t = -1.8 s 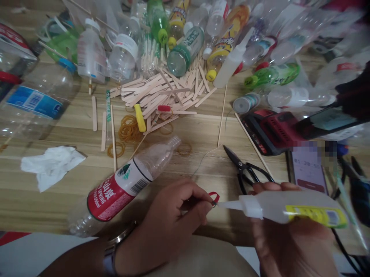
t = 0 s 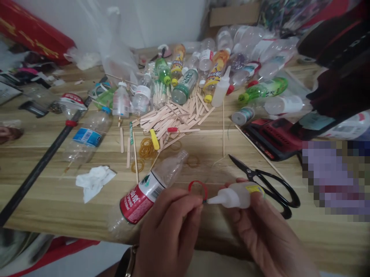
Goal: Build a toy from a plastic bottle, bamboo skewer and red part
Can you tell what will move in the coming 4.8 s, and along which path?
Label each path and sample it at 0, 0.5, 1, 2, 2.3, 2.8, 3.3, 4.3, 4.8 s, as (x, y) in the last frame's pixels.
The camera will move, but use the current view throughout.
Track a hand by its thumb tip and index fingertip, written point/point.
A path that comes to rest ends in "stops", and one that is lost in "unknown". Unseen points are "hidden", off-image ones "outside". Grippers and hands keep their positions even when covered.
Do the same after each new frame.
small glue bottle with yellow label: (237, 195) (239, 195) (239, 197) (243, 195) (244, 164) (215, 141) stops
red plastic ring: (198, 192) (197, 191) (199, 192) (202, 192) (204, 193) (206, 198) (208, 193) (215, 204) (221, 217)
left hand: (187, 204)/(200, 201) (187, 206)/(202, 199) (192, 208)/(204, 202) (194, 199)/(203, 200) (197, 201)/(205, 204) (202, 203)/(203, 205) (208, 195)/(204, 195) (213, 203)/(211, 209) (224, 220)/(218, 223)
right hand: (252, 191)/(244, 183) (252, 190)/(243, 183) (254, 192)/(244, 184) (240, 208)/(234, 183) (233, 170)/(230, 156) (209, 150)/(213, 139) (219, 209)/(210, 211) (216, 215)/(213, 195) (217, 222)/(211, 214)

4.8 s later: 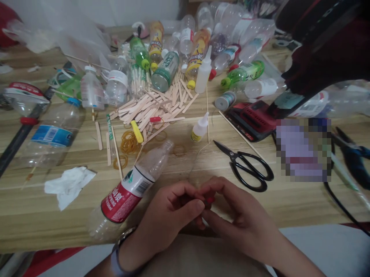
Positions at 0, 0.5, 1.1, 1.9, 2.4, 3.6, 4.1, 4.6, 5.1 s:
red plastic ring: (207, 201) (208, 201) (208, 202) (216, 229) (218, 238) (211, 218) (204, 205) stops
thin thread: (193, 163) (194, 161) (194, 162) (191, 169) (192, 172) (191, 173) (189, 167) (192, 166) (194, 166)
left hand: (210, 203)/(204, 206) (203, 202)/(204, 207) (200, 200)/(202, 212) (205, 227)/(204, 237) (206, 240)/(210, 249) (202, 218)/(206, 232) (198, 208)/(196, 218) (198, 204)/(201, 212) (198, 206)/(203, 214)
right hand: (204, 206)/(198, 199) (200, 199)/(196, 198) (209, 195)/(204, 200) (222, 248)/(221, 227) (234, 259)/(223, 229) (220, 207)/(213, 222) (215, 207)/(208, 207) (201, 199)/(192, 195) (199, 196)/(199, 203)

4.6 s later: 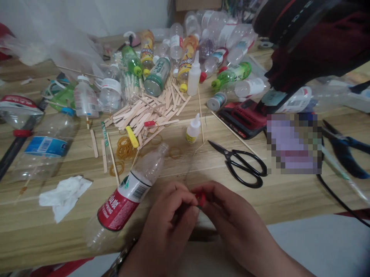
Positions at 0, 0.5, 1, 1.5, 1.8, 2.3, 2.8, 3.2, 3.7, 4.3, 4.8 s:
red plastic ring: (201, 200) (200, 202) (200, 206) (199, 207) (202, 210) (200, 205) (205, 209) (203, 208) (198, 196) (199, 195) (194, 194)
left hand: (194, 205)/(198, 212) (194, 206)/(200, 215) (190, 208)/(196, 215) (188, 211)/(197, 216) (195, 212)/(201, 213) (190, 206)/(198, 210) (193, 205)/(197, 212) (198, 210)/(197, 221) (197, 195)/(186, 203) (186, 201)/(189, 203) (199, 199)/(196, 205)
right hand: (198, 199)/(189, 196) (196, 196)/(196, 204) (196, 200)/(197, 206) (208, 194)/(201, 198) (199, 197)/(207, 213) (194, 195)/(197, 201) (203, 196)/(203, 209) (210, 204)/(206, 213) (208, 196)/(204, 203) (210, 194)/(203, 200) (204, 208)/(192, 220)

